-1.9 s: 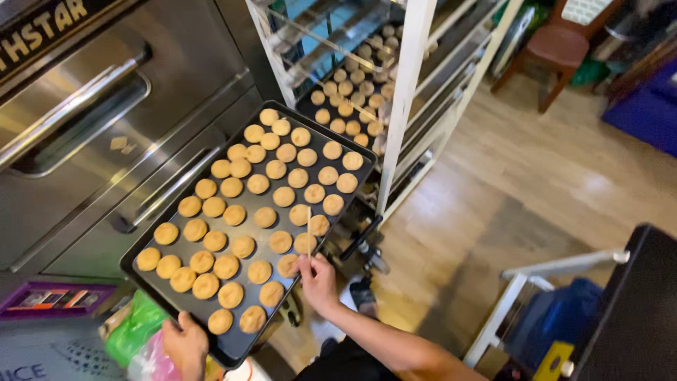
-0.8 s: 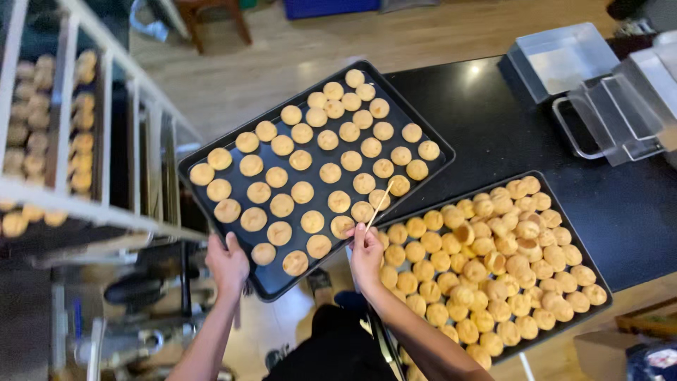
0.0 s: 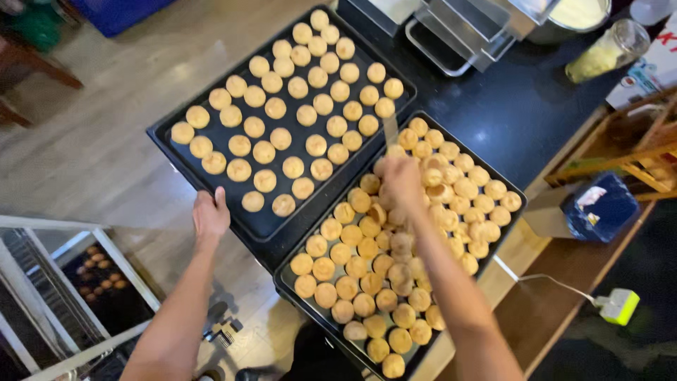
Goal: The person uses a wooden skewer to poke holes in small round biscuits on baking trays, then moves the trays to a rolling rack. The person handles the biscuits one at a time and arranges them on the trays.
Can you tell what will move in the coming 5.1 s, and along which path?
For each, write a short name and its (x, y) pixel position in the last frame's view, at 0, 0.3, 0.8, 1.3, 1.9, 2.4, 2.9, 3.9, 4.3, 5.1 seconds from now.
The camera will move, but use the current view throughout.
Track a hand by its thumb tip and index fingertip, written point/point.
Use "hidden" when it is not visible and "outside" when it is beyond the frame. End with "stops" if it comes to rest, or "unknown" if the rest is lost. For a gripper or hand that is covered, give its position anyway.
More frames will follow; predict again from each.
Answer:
black tray of spaced biscuits: (284, 122) (297, 104) stops
black tray heaped with biscuits: (400, 243) (400, 243) (392, 256) (317, 309) outside outside outside outside outside outside
wooden skewer: (390, 132) (522, 130) (495, 155) (337, 235) outside outside outside outside outside outside
left hand: (220, 187)/(212, 199) (228, 236)/(231, 249) (305, 330)/(307, 335) (193, 377)/(203, 373) outside outside outside outside outside outside
right hand: (390, 156)/(391, 168) (506, 150)/(501, 163) (489, 177)/(496, 183) unknown

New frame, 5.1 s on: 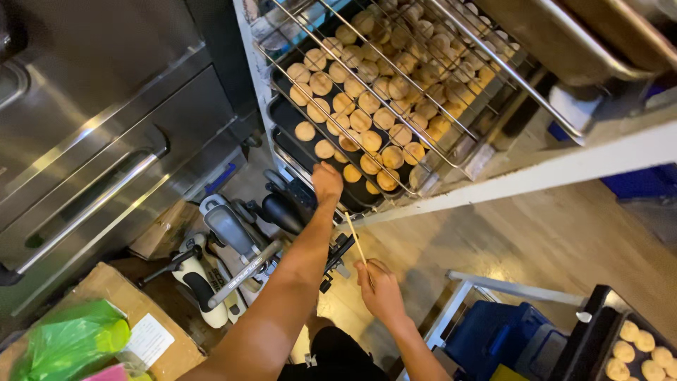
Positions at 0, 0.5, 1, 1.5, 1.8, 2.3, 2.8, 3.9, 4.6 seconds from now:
black tray of spaced biscuits: (344, 159) (275, 214) (250, 260) (260, 332) outside outside outside outside outside
wooden skewer: (357, 241) (358, 202) (355, 210) (375, 293) outside outside outside outside outside
left hand: (324, 162)/(324, 170) (208, 268)/(214, 267) (167, 332)/(176, 338) outside/(141, 376) outside outside outside outside outside
right hand: (360, 266)/(359, 269) (354, 224)/(353, 233) (343, 231)/(337, 241) (361, 321)/(351, 330) outside outside outside outside outside

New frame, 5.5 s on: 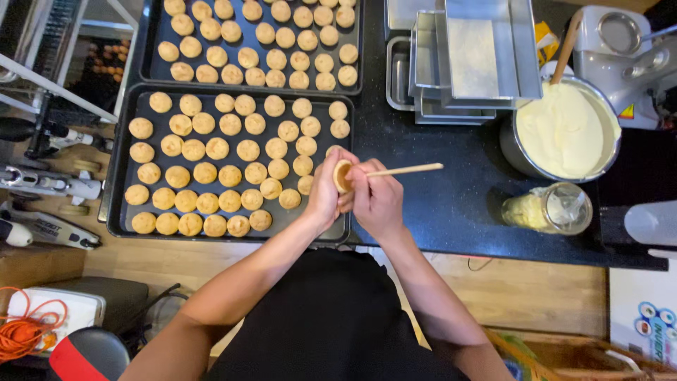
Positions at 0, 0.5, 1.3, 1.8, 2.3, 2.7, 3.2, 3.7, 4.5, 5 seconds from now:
wooden skewer: (397, 171) (401, 177) (387, 176) (383, 182) (401, 187) (412, 186) (420, 174) (421, 188) (404, 197) (418, 200)
small round golden biscuit: (343, 176) (341, 183) (341, 193) (337, 196) (340, 217) stops
small round golden biscuit: (307, 185) (307, 185) (307, 185) (307, 185) (307, 185) (323, 187) (343, 189) (369, 200) (361, 195) (362, 202)
small round golden biscuit: (339, 175) (339, 175) (339, 175) (339, 175) (339, 175) (339, 175) (337, 170) (361, 170) (354, 166) (349, 174)
left hand: (333, 149)/(354, 165) (332, 163)/(348, 173) (330, 171)/(344, 186) (328, 177)/(338, 192) (346, 219)/(331, 208) (335, 188)/(330, 163) (333, 162)/(340, 156) (349, 160)/(367, 155) (337, 158)/(356, 153) (337, 164)/(351, 159)
right hand: (357, 169)/(354, 176) (364, 173)/(355, 180) (355, 179)/(350, 186) (355, 182)/(346, 193) (381, 188)/(373, 197) (390, 187)/(381, 195) (396, 172)/(385, 180) (380, 168)/(376, 173) (376, 190)/(371, 195) (376, 191)/(366, 202)

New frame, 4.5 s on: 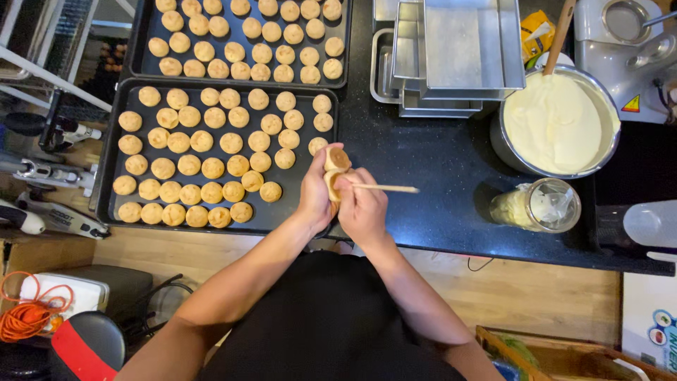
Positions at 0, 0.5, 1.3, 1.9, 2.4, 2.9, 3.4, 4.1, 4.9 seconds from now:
wooden skewer: (379, 187) (397, 191) (395, 180) (419, 179) (413, 133) (418, 125) (423, 131) (417, 165) (402, 176)
small round golden biscuit: (335, 186) (336, 193) (324, 192) (315, 191) stops
small round golden biscuit: (337, 160) (332, 167) (316, 176) stops
small round golden biscuit: (317, 146) (317, 146) (317, 146) (329, 155) (340, 163) (349, 170) (353, 180) (345, 165) (344, 167)
small round golden biscuit: (323, 122) (323, 122) (323, 122) (334, 127) (345, 133) (357, 142) (360, 153) (348, 137) (347, 139)
left hand: (318, 151)/(338, 147) (317, 158)/(333, 152) (326, 170)/(309, 160) (321, 134)/(316, 121) (323, 122)/(347, 122) (349, 135)/(364, 130) (354, 143)/(372, 144) (330, 130)/(353, 127) (331, 135)/(350, 133)
right hand: (351, 181)/(346, 187) (355, 183)/(346, 194) (372, 180)/(361, 191) (394, 177)/(382, 187) (373, 120)/(363, 131) (388, 127)/(372, 144) (383, 138)/(374, 153) (379, 150)/(370, 160) (364, 163)/(355, 170)

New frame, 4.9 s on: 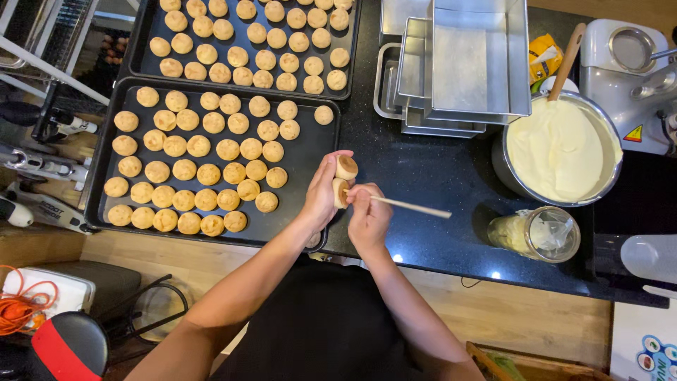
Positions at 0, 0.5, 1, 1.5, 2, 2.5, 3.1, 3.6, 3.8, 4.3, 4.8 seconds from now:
wooden skewer: (400, 204) (400, 193) (401, 188) (375, 186) (345, 191) (377, 183) (404, 173) (398, 168) (404, 143) (389, 150) (402, 149)
small round golden biscuit: (315, 198) (315, 198) (315, 198) (314, 191) (314, 184) (309, 195) stops
small round golden biscuit: (341, 193) (341, 196) (327, 182) (313, 167) stops
small round golden biscuit: (346, 167) (343, 170) (324, 153) (313, 145) stops
small round golden biscuit: (324, 114) (324, 114) (324, 114) (324, 114) (324, 114) (324, 114) (324, 114) (303, 108) (308, 116) (325, 146) (336, 163)
small round golden biscuit: (289, 129) (289, 129) (289, 129) (289, 129) (289, 129) (289, 129) (296, 133) (302, 136) (305, 137) (312, 179) (323, 194)
left hand: (330, 157)/(350, 155) (330, 160)/(349, 159) (326, 149)/(323, 144) (326, 179)/(306, 158) (316, 180)/(302, 167) (330, 148)/(320, 135) (325, 127)/(316, 107) (308, 113)/(304, 104) (291, 108)/(310, 112) (319, 131)/(345, 132) (331, 144)/(352, 146)
right hand: (361, 189)/(352, 195) (369, 187)/(354, 197) (374, 182)/(363, 189) (355, 193)/(348, 202) (327, 196)/(325, 204) (357, 186)/(349, 196) (380, 172)/(369, 180) (375, 166)/(363, 176) (376, 142)/(363, 151) (346, 136)/(341, 145) (360, 148)/(350, 158)

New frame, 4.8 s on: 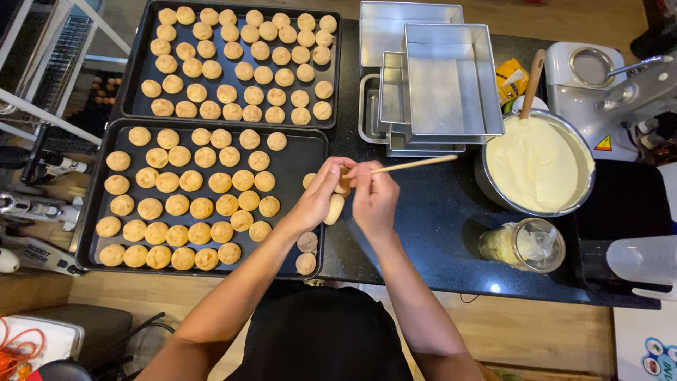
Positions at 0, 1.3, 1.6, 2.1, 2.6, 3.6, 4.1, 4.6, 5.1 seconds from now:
wooden skewer: (402, 166) (393, 190) (390, 194) (400, 198) (410, 188) (401, 189) (386, 196) (402, 189) (392, 182)
small round golden biscuit: (343, 181) (340, 181) (340, 174) (338, 172) (303, 159) (315, 163) stops
small round golden biscuit: (334, 208) (334, 207) (332, 199) (333, 198) (351, 194) (347, 192) (349, 190) (313, 138) (314, 137)
left hand: (335, 165)/(354, 166) (325, 165)/(347, 168) (321, 161)/(345, 161) (318, 160)/(344, 158) (310, 151)/(306, 151) (335, 173)/(351, 185) (341, 170)/(355, 182) (323, 137)/(308, 132) (291, 143)/(275, 124)
right hand: (362, 167)/(353, 177) (363, 179)/(357, 185) (354, 193)/(348, 200) (368, 193)/(354, 200) (383, 186)/(368, 196) (367, 182)/(359, 189) (360, 183)/(354, 187) (377, 180)/(369, 186) (366, 176)/(359, 187)

